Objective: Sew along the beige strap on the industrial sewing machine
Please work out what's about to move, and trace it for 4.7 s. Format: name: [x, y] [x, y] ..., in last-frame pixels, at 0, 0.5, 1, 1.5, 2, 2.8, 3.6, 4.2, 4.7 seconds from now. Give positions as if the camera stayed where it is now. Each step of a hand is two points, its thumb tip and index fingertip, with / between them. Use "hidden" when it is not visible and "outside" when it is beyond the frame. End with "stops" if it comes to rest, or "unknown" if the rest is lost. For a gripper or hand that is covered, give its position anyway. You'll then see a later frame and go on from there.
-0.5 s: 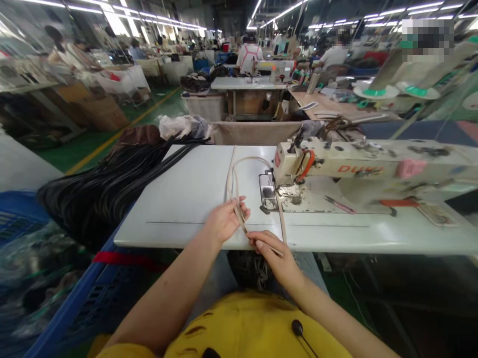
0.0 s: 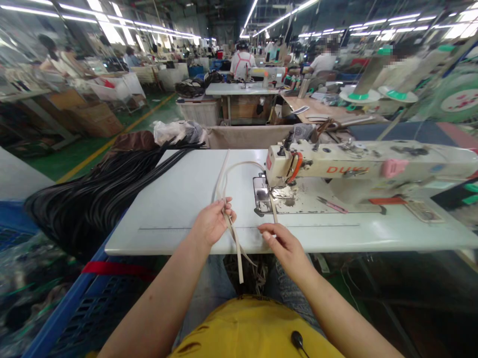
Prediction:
beige strap: [226, 177] [227, 176] [226, 176] [227, 175] [238, 187] [244, 188] [251, 194] [274, 208] [275, 209]
beige strap: [220, 189] [220, 188] [217, 187] [215, 188] [225, 189] [237, 187] [245, 188] stops
left hand: [225, 201]/[229, 199] [227, 200]/[233, 197] [222, 198]/[227, 195] [218, 199]/[223, 196] [234, 219]/[233, 211] [239, 244]/[241, 244] [227, 231]/[233, 225] [232, 236]/[230, 227] [187, 228]/[188, 218]
right hand: [265, 232]/[259, 231] [241, 253]/[239, 249] [245, 274]/[241, 269] [243, 268]/[245, 268] [261, 243]/[255, 242] [248, 211]/[237, 204] [242, 227]/[233, 228] [232, 233]/[226, 230] [233, 231]/[235, 232]

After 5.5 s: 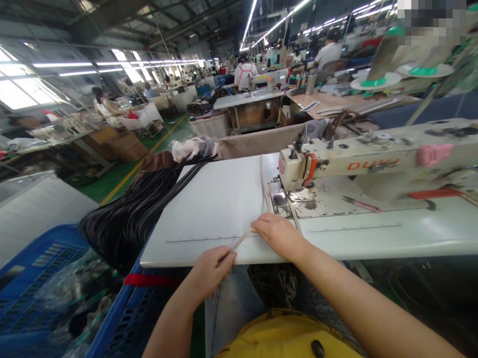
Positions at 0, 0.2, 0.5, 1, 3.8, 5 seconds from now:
beige strap: [293, 211] [293, 212] [295, 214] [299, 230] [305, 238] [300, 231]
beige strap: [264, 191] [266, 191] [253, 205] [266, 139] hidden hidden
left hand: [235, 254]/[230, 268] [224, 263]/[216, 279] [204, 250]/[196, 267] [238, 182]/[239, 179] [289, 220]/[298, 213] [293, 220]/[296, 208]
right hand: [254, 229]/[253, 231] [257, 229]/[255, 232] [266, 233]/[257, 216] [303, 265]/[301, 274] unknown

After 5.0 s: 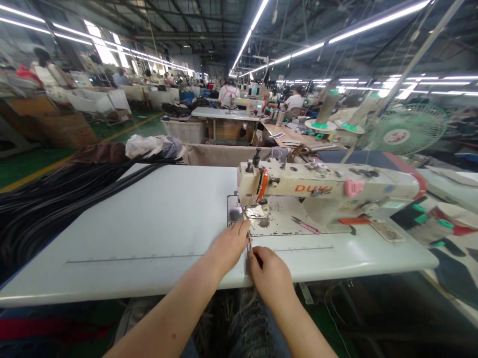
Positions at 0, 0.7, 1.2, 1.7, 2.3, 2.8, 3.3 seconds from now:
beige strap: [249, 249] [254, 260] [270, 261] [266, 256] [261, 269] [255, 261] [252, 262]
left hand: [245, 237]/[250, 224] [243, 237]/[251, 229] [244, 237]/[251, 230] [243, 238]/[251, 233] [248, 238]/[251, 234] [247, 233]/[250, 220] [240, 262]/[249, 250]
right hand: [253, 252]/[249, 258] [254, 273]/[251, 292] unknown

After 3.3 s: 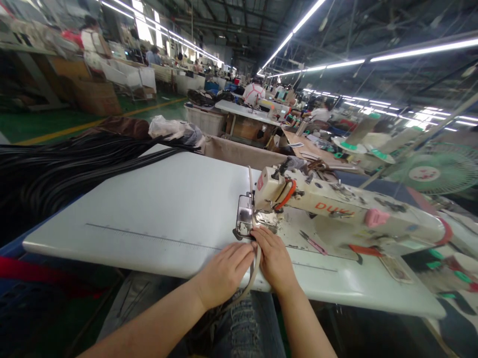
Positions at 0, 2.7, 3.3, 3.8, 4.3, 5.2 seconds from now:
beige strap: [256, 266] [257, 257] [255, 262] [256, 265] [256, 265] [253, 270]

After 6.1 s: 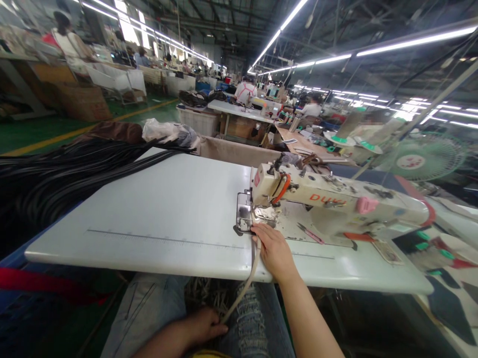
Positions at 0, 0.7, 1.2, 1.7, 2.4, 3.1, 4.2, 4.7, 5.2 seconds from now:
left hand: [224, 332]/[213, 339] [220, 337]/[218, 335] [226, 335]/[212, 334] [220, 334]/[218, 332] [224, 334]/[217, 330] [229, 331]/[216, 335] [225, 345]/[215, 338] stops

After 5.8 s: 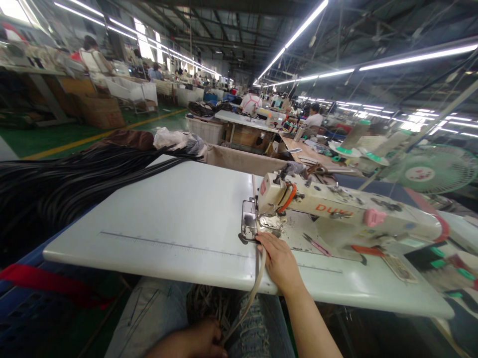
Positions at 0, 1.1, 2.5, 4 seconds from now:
left hand: outside/[215, 353] outside/[218, 355] [231, 337]/[227, 332] [230, 341]/[224, 335]

